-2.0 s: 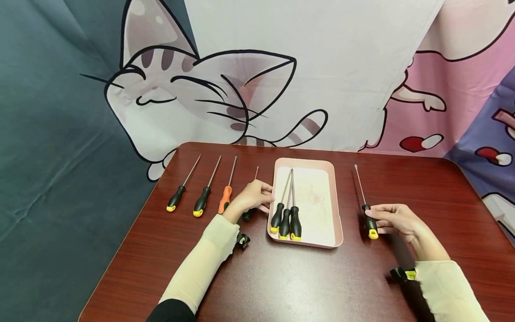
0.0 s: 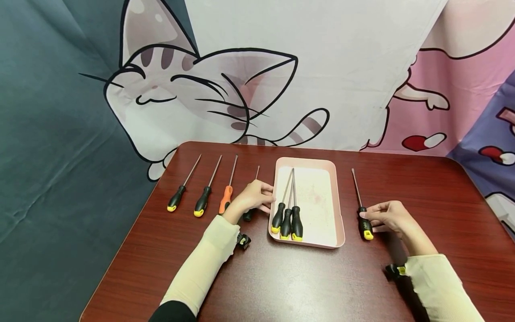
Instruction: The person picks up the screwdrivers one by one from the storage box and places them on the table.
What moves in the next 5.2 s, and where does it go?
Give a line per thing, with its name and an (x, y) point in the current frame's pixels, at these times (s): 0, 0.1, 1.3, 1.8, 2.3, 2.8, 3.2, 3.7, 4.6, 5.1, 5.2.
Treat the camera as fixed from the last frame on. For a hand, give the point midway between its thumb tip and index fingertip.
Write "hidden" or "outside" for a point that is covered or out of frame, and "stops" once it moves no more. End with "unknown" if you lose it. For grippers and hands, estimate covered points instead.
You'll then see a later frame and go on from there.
right hand: (362, 217) (362, 217) (366, 215) (368, 211) (367, 207) (358, 203) (349, 203) (340, 203) (316, 211) (308, 214) (307, 215)

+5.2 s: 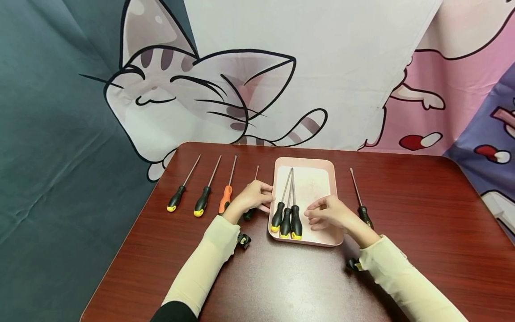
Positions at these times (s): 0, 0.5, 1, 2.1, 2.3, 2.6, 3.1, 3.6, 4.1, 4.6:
large black and yellow screwdriver: (295, 207) (295, 207) (295, 208) (295, 208) (296, 208) (297, 207) (298, 207) (300, 201) (304, 202) (308, 201)
right hand: (306, 214) (299, 215) (296, 216) (296, 217) (295, 217) (295, 217) (298, 216) (301, 210) (305, 210) (309, 209)

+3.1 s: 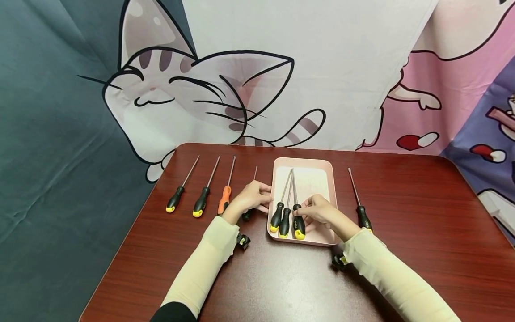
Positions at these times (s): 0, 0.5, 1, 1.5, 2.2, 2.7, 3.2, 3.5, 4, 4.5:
large black and yellow screwdriver: (297, 207) (299, 201) (302, 201) (307, 200) (313, 199) (320, 199) (328, 197) (331, 198) (339, 197) (347, 197)
right hand: (297, 215) (299, 210) (303, 210) (307, 209) (315, 209) (322, 208) (330, 208) (333, 208) (341, 207) (351, 206)

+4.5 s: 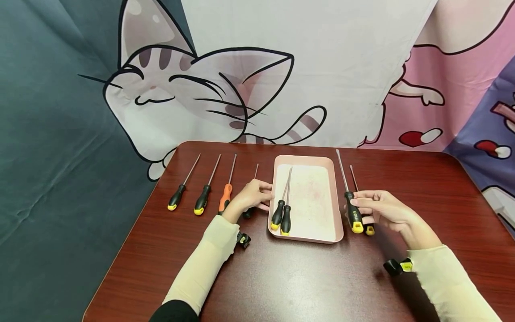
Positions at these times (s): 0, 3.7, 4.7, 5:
large black and yellow screwdriver: (348, 194) (394, 199) stops
right hand: (352, 204) (401, 206) (398, 208) (397, 209)

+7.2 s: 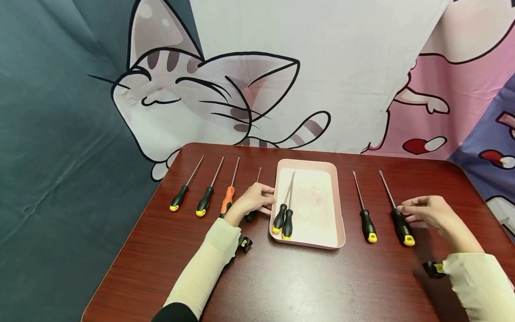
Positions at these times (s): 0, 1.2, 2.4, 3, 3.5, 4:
right hand: (400, 210) (356, 197) (310, 213) (299, 218) (292, 220) (288, 221)

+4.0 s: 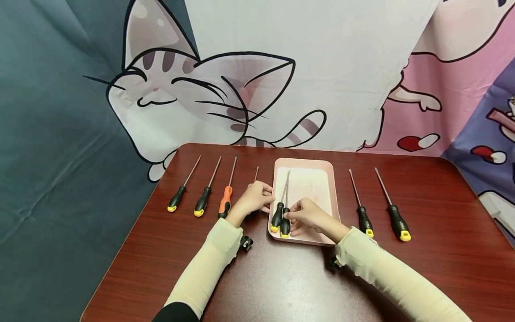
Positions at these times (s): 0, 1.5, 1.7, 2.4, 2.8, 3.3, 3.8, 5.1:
black and yellow screwdriver: (286, 208) (287, 208) (289, 207) (296, 205) (302, 200) (307, 199) (313, 198) (343, 198)
right hand: (286, 219) (287, 220) (289, 219) (296, 216) (303, 211) (309, 210) (316, 209) (347, 209)

